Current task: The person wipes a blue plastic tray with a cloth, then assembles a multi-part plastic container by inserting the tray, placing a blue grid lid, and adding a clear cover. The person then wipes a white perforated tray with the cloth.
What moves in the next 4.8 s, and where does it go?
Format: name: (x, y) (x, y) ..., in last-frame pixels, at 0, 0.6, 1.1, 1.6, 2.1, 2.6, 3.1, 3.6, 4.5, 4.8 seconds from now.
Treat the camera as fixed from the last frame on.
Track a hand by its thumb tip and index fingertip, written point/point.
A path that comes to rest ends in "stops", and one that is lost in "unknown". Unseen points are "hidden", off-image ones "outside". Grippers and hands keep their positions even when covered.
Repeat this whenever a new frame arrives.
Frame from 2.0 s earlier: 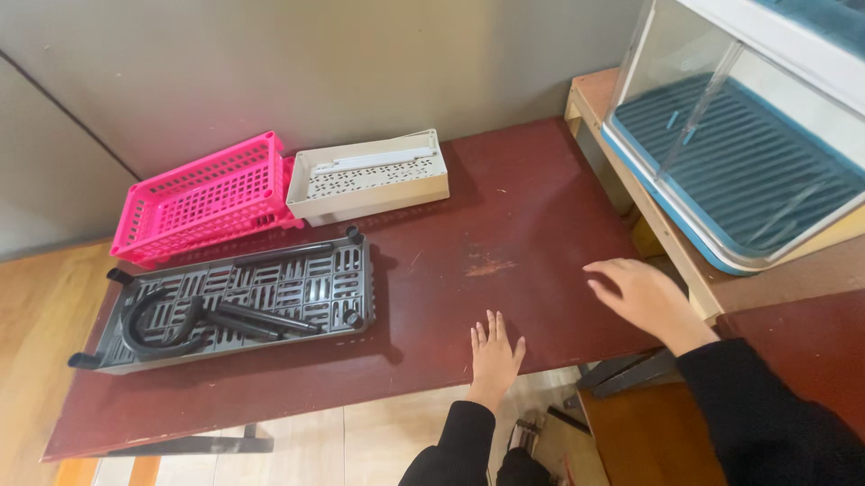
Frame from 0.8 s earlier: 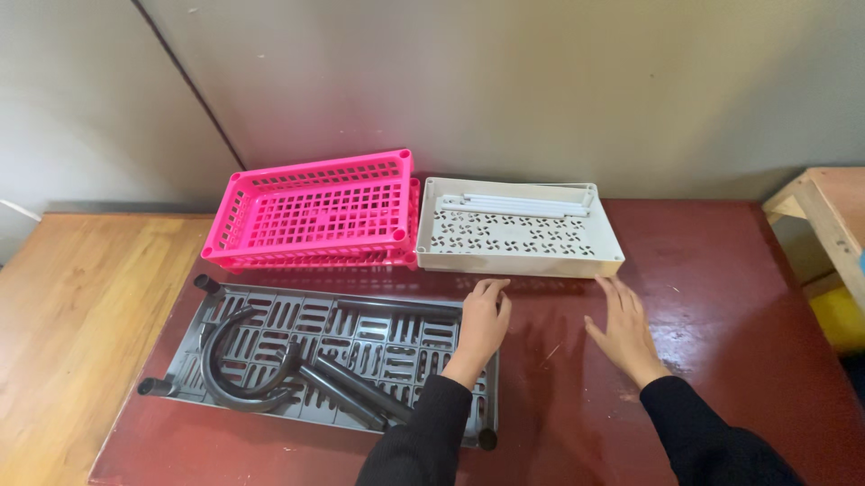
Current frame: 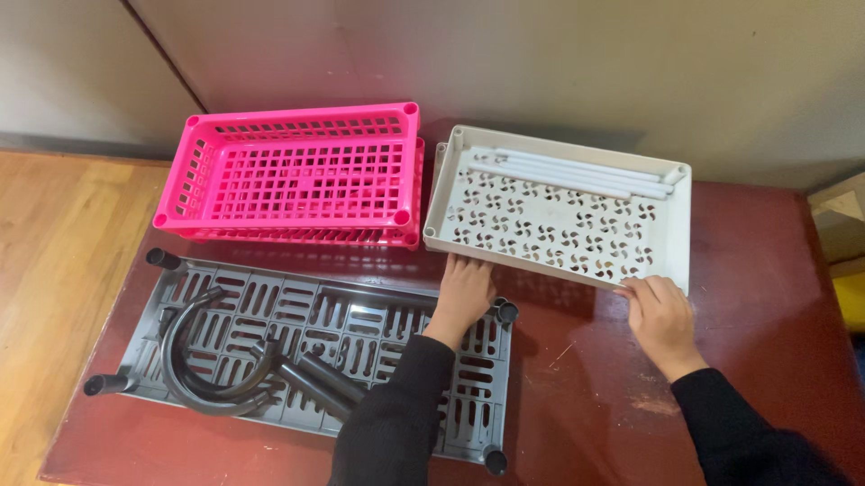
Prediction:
white perforated tray: (547, 227) (580, 223) (676, 286) (778, 423) outside outside outside outside outside outside
white perforated tray: (560, 212) (637, 230) (791, 291) outside outside outside outside hidden hidden hidden
bunch of white rods: (570, 174) (644, 247) (745, 340) (849, 442) outside outside outside outside hidden outside
left hand: (485, 279)/(483, 254) (514, 236)/(513, 216) (571, 307)/(596, 295) (642, 452)/(686, 451) outside outside outside outside unknown
right hand: (619, 289)/(625, 286) (720, 331)/(712, 325) outside outside outside outside outside outside unknown

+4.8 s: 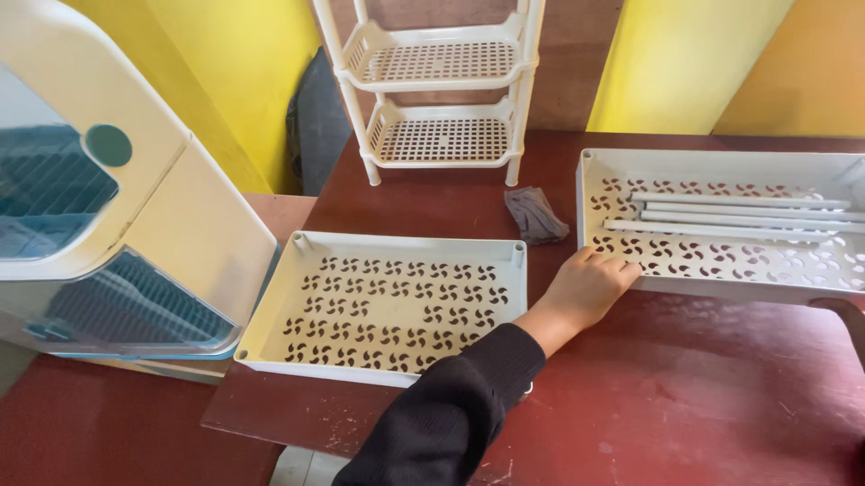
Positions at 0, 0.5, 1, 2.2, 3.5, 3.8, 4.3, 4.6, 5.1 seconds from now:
white perforated tray: (389, 308) (389, 308) (389, 308) (447, 279) (479, 277) stops
white perforated tray: (737, 223) (713, 243) (679, 224) stops
bunch of white rods: (733, 216) (722, 272) (721, 274) (721, 274) hidden hidden hidden hidden hidden
gray cloth: (535, 215) (535, 215) (537, 209) (382, 248) (357, 240) (351, 274) (368, 264) (376, 237) (427, 259)
left hand: (614, 277)/(621, 280) (612, 262)/(617, 242) (553, 228)/(549, 204) (415, 269)/(415, 243) (346, 230)/(353, 208) stops
right hand: (783, 327)/(816, 304) (781, 300)/(814, 266) (749, 296)/(737, 276) (543, 330)/(543, 317) (360, 266)/(350, 240) (357, 283)/(340, 269) (381, 282)/(359, 270) (379, 261)/(371, 231) (436, 273)/(422, 257)

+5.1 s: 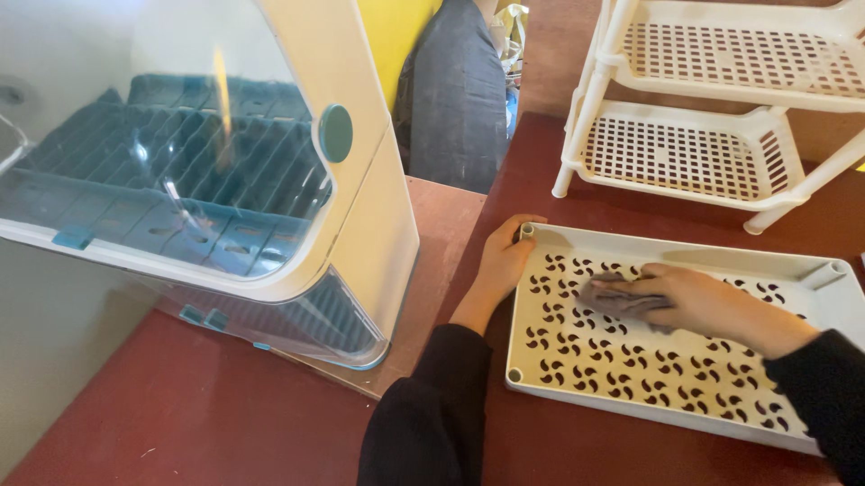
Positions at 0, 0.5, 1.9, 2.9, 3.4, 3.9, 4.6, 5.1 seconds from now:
gray cloth: (622, 298) (713, 290) (630, 353) (784, 275) (577, 269) (546, 255) (689, 345) (685, 336)
right hand: (642, 323)/(615, 295) (718, 316)/(717, 271) (653, 380)/(642, 353) (776, 304)/(798, 309) (583, 291)/(586, 272) (554, 267)/(559, 268) (720, 359)/(681, 326) (728, 355)/(702, 326)

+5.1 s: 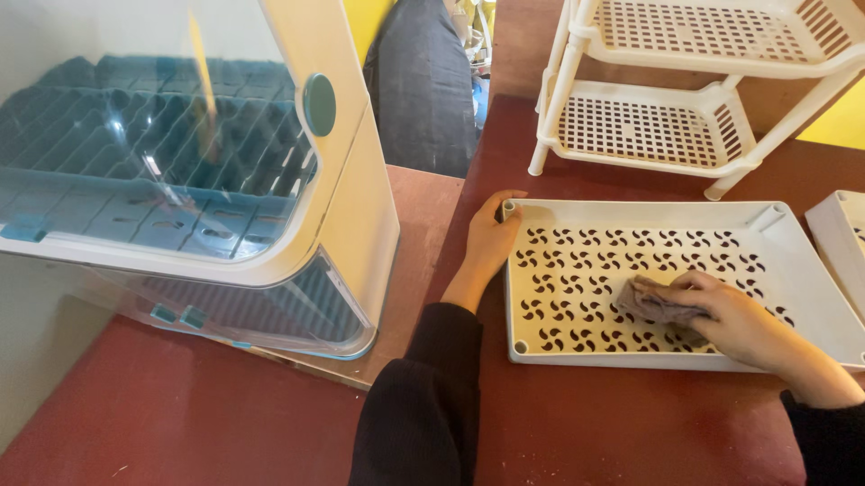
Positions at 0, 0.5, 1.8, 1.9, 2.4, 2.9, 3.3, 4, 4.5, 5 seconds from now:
gray cloth: (658, 301) (684, 281) (646, 301) (643, 302) (627, 300) (698, 270) (612, 303) (624, 308) (781, 267) (767, 261)
left hand: (519, 209)/(523, 198) (519, 211)/(525, 197) (519, 210)/(525, 196) (519, 210)/(524, 197) (517, 208)/(522, 195) (518, 211)/(523, 196) (515, 210)/(512, 189) (632, 330)/(642, 297) (756, 269)/(778, 233) (767, 282)/(757, 237)
right hand: (696, 316)/(672, 291) (705, 311)/(681, 273) (655, 321)/(653, 302) (655, 320)/(653, 304) (642, 319)/(640, 301) (690, 291)/(698, 265) (633, 301)/(626, 244) (842, 328)/(810, 310) (861, 331)/(835, 312) (835, 340)/(823, 318)

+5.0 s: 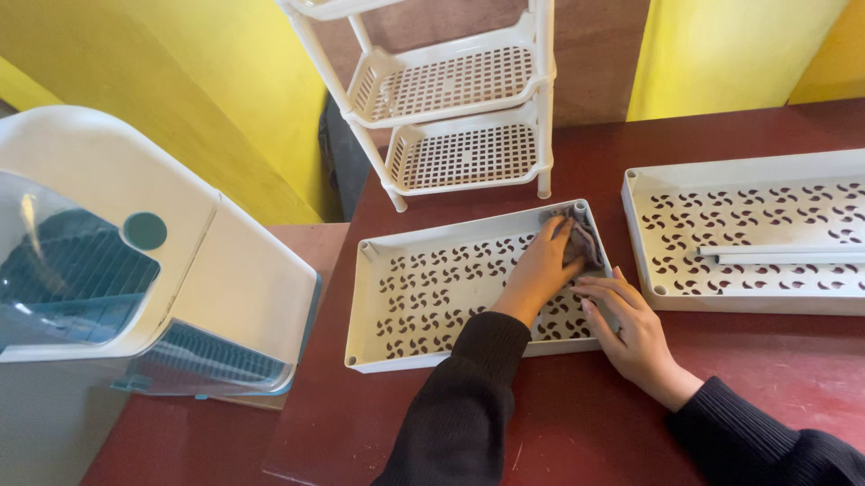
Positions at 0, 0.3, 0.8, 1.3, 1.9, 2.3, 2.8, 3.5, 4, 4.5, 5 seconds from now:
white perforated tray: (480, 288) (477, 283) (480, 286) (476, 286) (475, 286) (473, 286) (475, 284) (476, 285) (473, 286) (473, 297) (468, 302)
gray cloth: (578, 243) (584, 253) (577, 247) (492, 289) (471, 269) (373, 260) (533, 244) (426, 252) (538, 253) (522, 252) (551, 237)
left hand: (582, 262)/(568, 224) (581, 285)/(587, 254) (587, 275)/(586, 250) (483, 285)/(484, 286) (496, 293)/(473, 256) (396, 273)/(383, 256) (532, 245)/(525, 238) (441, 256)/(436, 248) (543, 272)/(540, 255) (531, 262)/(523, 251) (558, 243)/(553, 237)
right hand: (588, 306)/(577, 289) (591, 300)/(587, 285) (603, 312)/(597, 281) (605, 317)/(596, 286) (605, 316)/(592, 289) (605, 316)/(589, 291) (607, 312)/(590, 289) (607, 313)/(590, 294) (607, 308)/(589, 291) (608, 314)/(603, 309) (611, 319)/(604, 310)

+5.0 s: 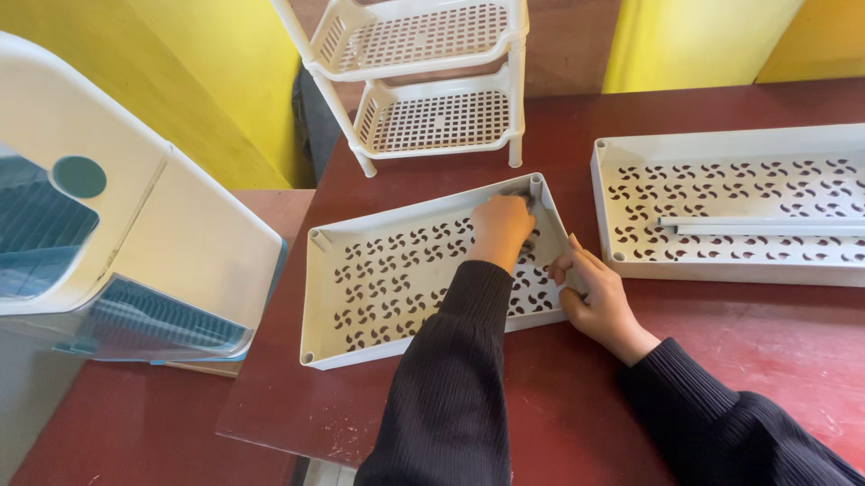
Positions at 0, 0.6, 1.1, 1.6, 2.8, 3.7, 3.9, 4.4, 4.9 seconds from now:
gray cloth: (522, 209) (537, 211) (531, 261) (538, 251) (369, 265) (472, 261) (464, 253) (494, 264) (491, 262)
left hand: (528, 215)/(523, 209) (540, 216)/(537, 213) (531, 267)/(547, 257) (537, 261)/(559, 255) (378, 290)/(377, 279) (467, 266)/(465, 255) (457, 265)/(458, 247) (487, 277)/(491, 261) (477, 274)/(480, 259)
right hand: (572, 286)/(565, 277) (573, 282)/(562, 272) (605, 251)/(597, 242) (592, 245)/(591, 235) (569, 264)/(569, 251) (561, 272)/(551, 276) stops

